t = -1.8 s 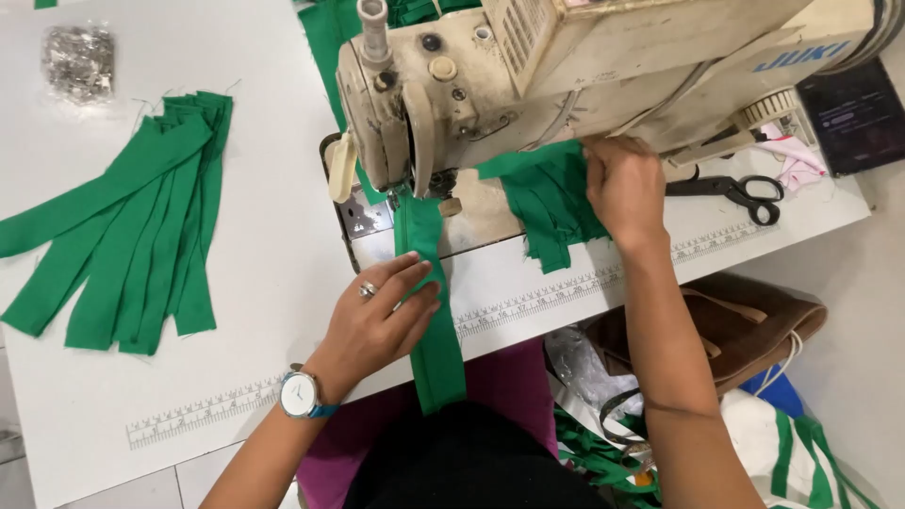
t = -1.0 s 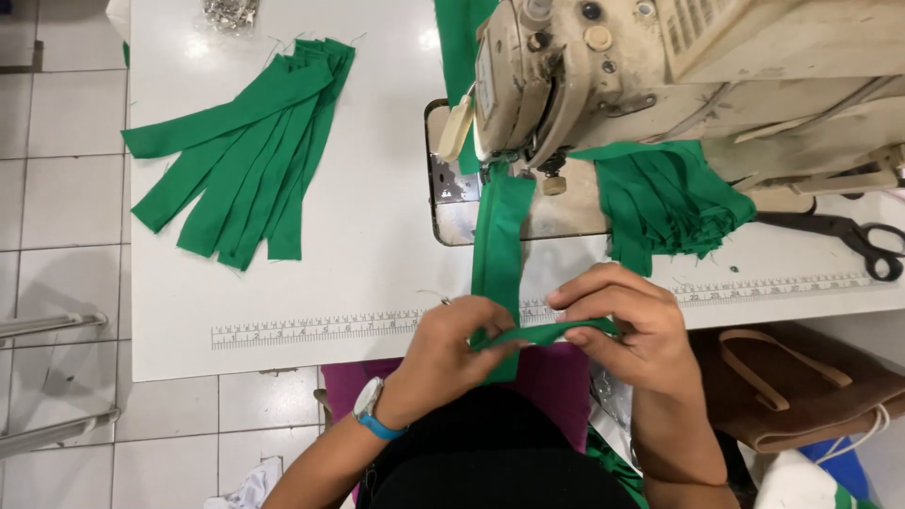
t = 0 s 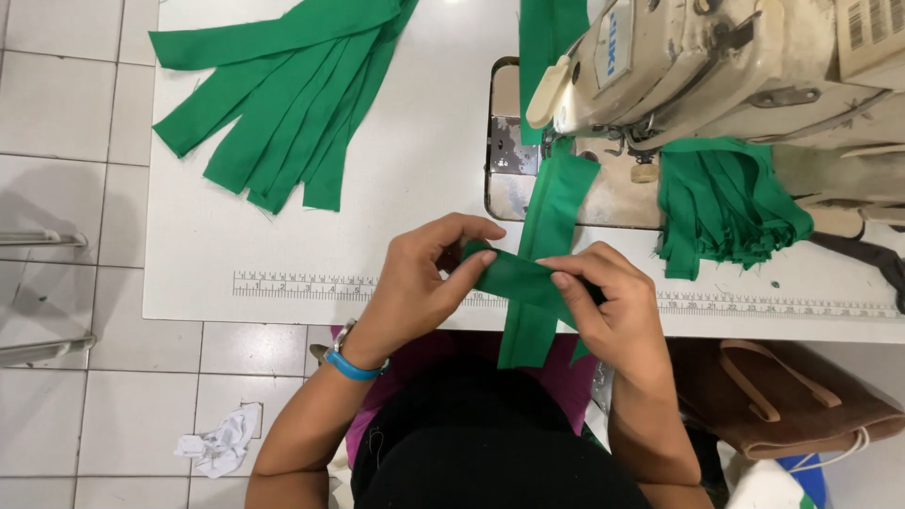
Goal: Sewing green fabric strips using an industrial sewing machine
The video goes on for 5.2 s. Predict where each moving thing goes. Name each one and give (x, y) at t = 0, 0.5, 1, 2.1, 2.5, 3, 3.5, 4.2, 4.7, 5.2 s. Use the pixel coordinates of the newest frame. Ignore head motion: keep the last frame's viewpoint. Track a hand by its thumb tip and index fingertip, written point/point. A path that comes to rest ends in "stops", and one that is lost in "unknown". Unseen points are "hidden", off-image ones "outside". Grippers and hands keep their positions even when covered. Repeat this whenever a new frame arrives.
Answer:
green fabric strip with zipper: (544, 247) (544, 247) (544, 247) (544, 247) (544, 247) (544, 247) (560, 268) (572, 250) stops
plain green fabric strip: (518, 279) (525, 278) (517, 270) (533, 236) (533, 233) (537, 236) (526, 253) (534, 239) (529, 246) (529, 246)
left hand: (489, 254)/(501, 231) (490, 263)/(510, 248) (483, 242)/(494, 237) (546, 178)/(544, 162) (551, 174)/(546, 171) (553, 166)/(547, 173) (548, 195)/(547, 168) (558, 166)/(546, 141) (551, 175)/(544, 145) (555, 169)/(544, 138)
right hand: (557, 268)/(543, 261) (546, 277)/(548, 250) (538, 265)/(533, 255) (541, 248)/(534, 231) (539, 248)/(536, 229) (542, 248)/(541, 227) (577, 176)/(582, 150) (575, 174)/(590, 145) (731, 184)/(728, 184) (877, 193)/(889, 179)

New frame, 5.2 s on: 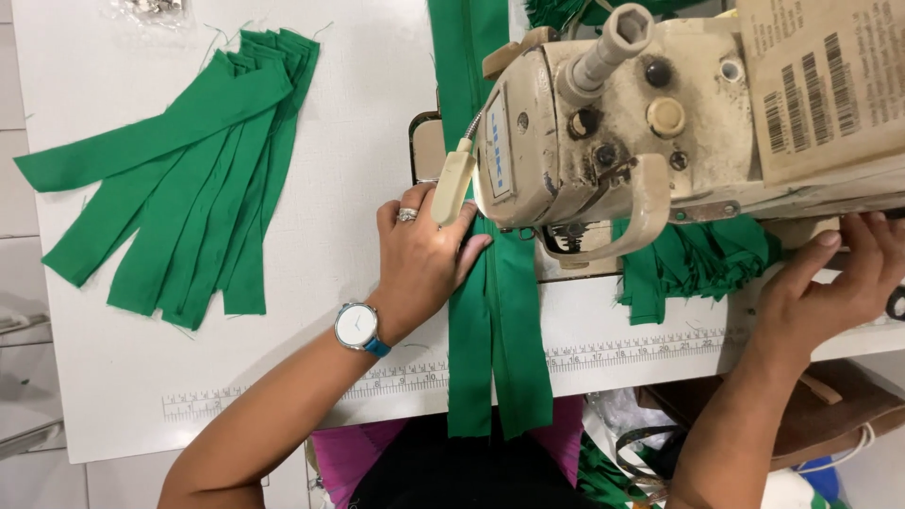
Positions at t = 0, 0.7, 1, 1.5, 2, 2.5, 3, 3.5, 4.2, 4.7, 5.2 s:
green fabric strip with zipper: (519, 322) (519, 322) (523, 327) (524, 323) (521, 315) (521, 303) (520, 275) (519, 247) (519, 250) (520, 238) (524, 252)
plain green fabric strip: (470, 325) (470, 326) (475, 327) (477, 325) (470, 313) (477, 308) (476, 291) (479, 281) (479, 238) (481, 233) (480, 231)
left hand: (487, 236)/(470, 205) (490, 239)/(470, 206) (496, 243)/(479, 205) (497, 234)/(478, 199) (492, 270)/(513, 256) (505, 287)/(508, 274) (500, 274)/(501, 265) (497, 250)/(497, 246) (497, 264)/(496, 255) (492, 239)/(493, 235) (503, 268)/(510, 254)
right hand: (837, 235)/(849, 215) (796, 261)/(787, 251) (493, 330)/(495, 299) (498, 324)/(494, 295) (495, 319)/(489, 318) (489, 333)/(498, 311) (496, 340)/(500, 321) (495, 316)/(500, 301) (496, 329)/(501, 315) (498, 304)/(498, 291) (511, 315)/(508, 311)

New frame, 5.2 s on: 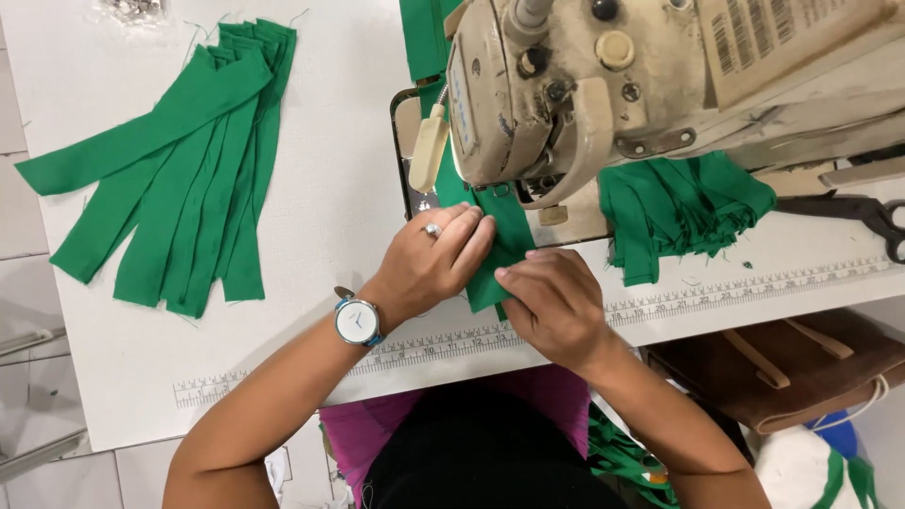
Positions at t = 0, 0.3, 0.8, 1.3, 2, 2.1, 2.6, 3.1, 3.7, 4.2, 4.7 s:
green fabric strip with zipper: (509, 219) (508, 214) (497, 207) (491, 200) (498, 198) (495, 196) (482, 184) (496, 194) (497, 194) (496, 196) (491, 190)
plain green fabric strip: (464, 201) (459, 204) (457, 196) (451, 173) (450, 175) (452, 176) (438, 113) (443, 121) (439, 108) stops
left hand: (489, 235)/(495, 221) (493, 253)/(495, 242) (487, 240)/(490, 229) (487, 223)/(489, 217) (488, 257)/(482, 238) (486, 262)/(481, 234) (467, 222)/(473, 212) (482, 224)/(483, 228) (473, 225)/(474, 229) (477, 229)/(477, 231) (476, 246)/(478, 237)
right hand: (499, 281)/(496, 276) (496, 315)/(493, 294) (491, 304)/(492, 290) (488, 279)/(491, 268) (495, 288)/(488, 268) (497, 285)/(485, 266) (492, 257)/(481, 239) (497, 269)/(493, 259) (498, 268)/(494, 258) (499, 270)/(494, 261) (498, 264)/(484, 252)

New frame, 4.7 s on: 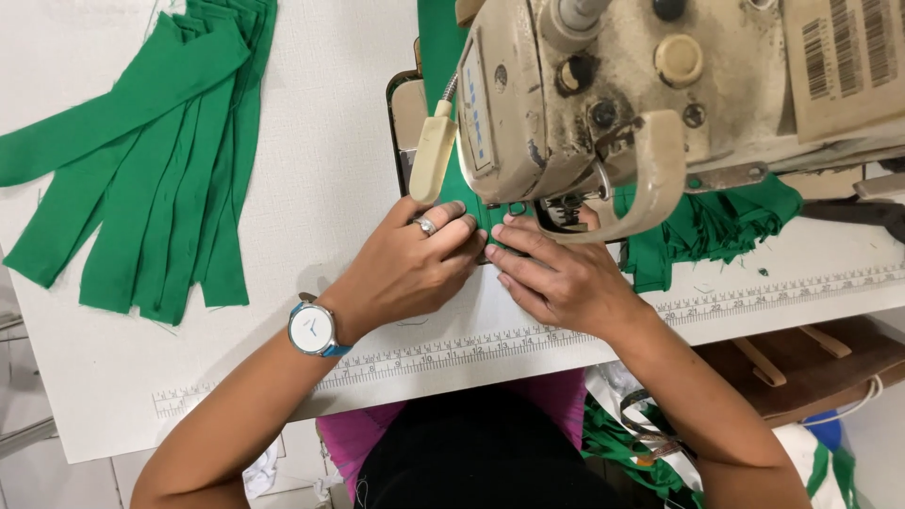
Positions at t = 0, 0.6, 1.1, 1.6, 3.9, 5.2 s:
green fabric strip with zipper: (506, 212) (480, 207) (478, 205) (475, 193) (463, 35) (463, 35)
plain green fabric strip: (441, 92) (436, 85) (435, 85) (431, 80) (432, 48) (432, 48)
left hand: (480, 252)/(483, 242) (469, 233)/(471, 220) (449, 239)/(467, 221) (436, 221)/(448, 212) outside (214, 287)/(222, 294)
right hand: (503, 272)/(488, 258) (504, 255)/(483, 234) (510, 254)/(485, 231) (501, 242)/(481, 216) (528, 355)/(531, 321) (373, 380)/(364, 359)

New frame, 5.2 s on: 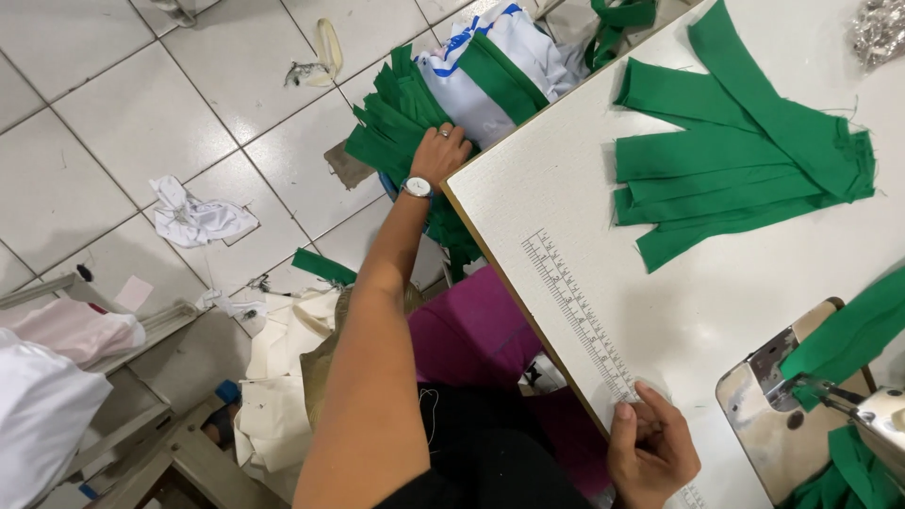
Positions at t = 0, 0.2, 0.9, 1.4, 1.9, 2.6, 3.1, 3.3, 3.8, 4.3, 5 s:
green fabric strip with zipper: (413, 110) (413, 93) (401, 81) (725, 410) (732, 440) (713, 462) (720, 462) (711, 459) (699, 446) (722, 445) (722, 445)
left hand: (463, 146)/(458, 156) (443, 136)/(456, 141) (376, 97)/(379, 98) (700, 434)/(700, 431) (719, 446)/(745, 417) (706, 462)/(739, 450) (718, 454)/(750, 439) (708, 454)/(741, 441) (718, 446)/(759, 433) (777, 432)/(799, 433) outside
right hand: (625, 402)/(642, 387) (627, 402)/(643, 386) (634, 404)/(644, 388) outside outside/(706, 500) (782, 450)/(809, 426) (824, 450)/(825, 441) (822, 447)/(812, 430) (782, 423)/(780, 399) outside outside

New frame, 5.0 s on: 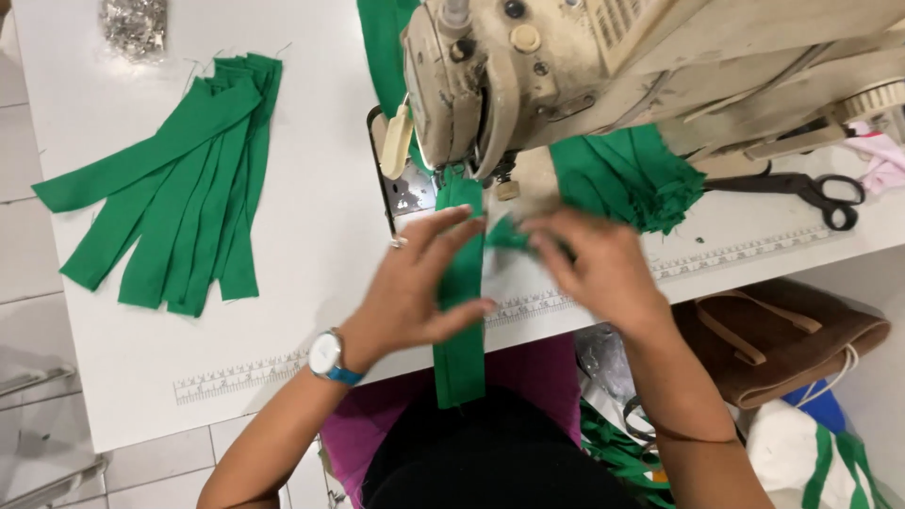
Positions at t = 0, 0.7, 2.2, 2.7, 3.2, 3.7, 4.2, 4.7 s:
green fabric strip with zipper: (461, 287) (461, 287) (461, 287) (461, 287) (461, 287) (461, 287) (479, 278) (481, 274)
plain green fabric strip: (520, 238) (432, 330) (395, 323) (414, 302) (437, 280) (441, 282) (457, 295) (463, 294)
left hand: (491, 299)/(480, 227) (405, 330)/(391, 268) (364, 311)/(374, 302) (392, 272)/(407, 264) (428, 227)/(428, 204) (432, 215)/(428, 220) (442, 237)/(434, 215) (444, 227)/(437, 204)
right hand: (542, 234)/(534, 227) (462, 286)/(460, 229) (405, 315)/(396, 303) (427, 302)/(421, 290) (442, 282)/(432, 270) (443, 282)/(433, 261) (452, 230)/(442, 214) (450, 220)/(431, 195)

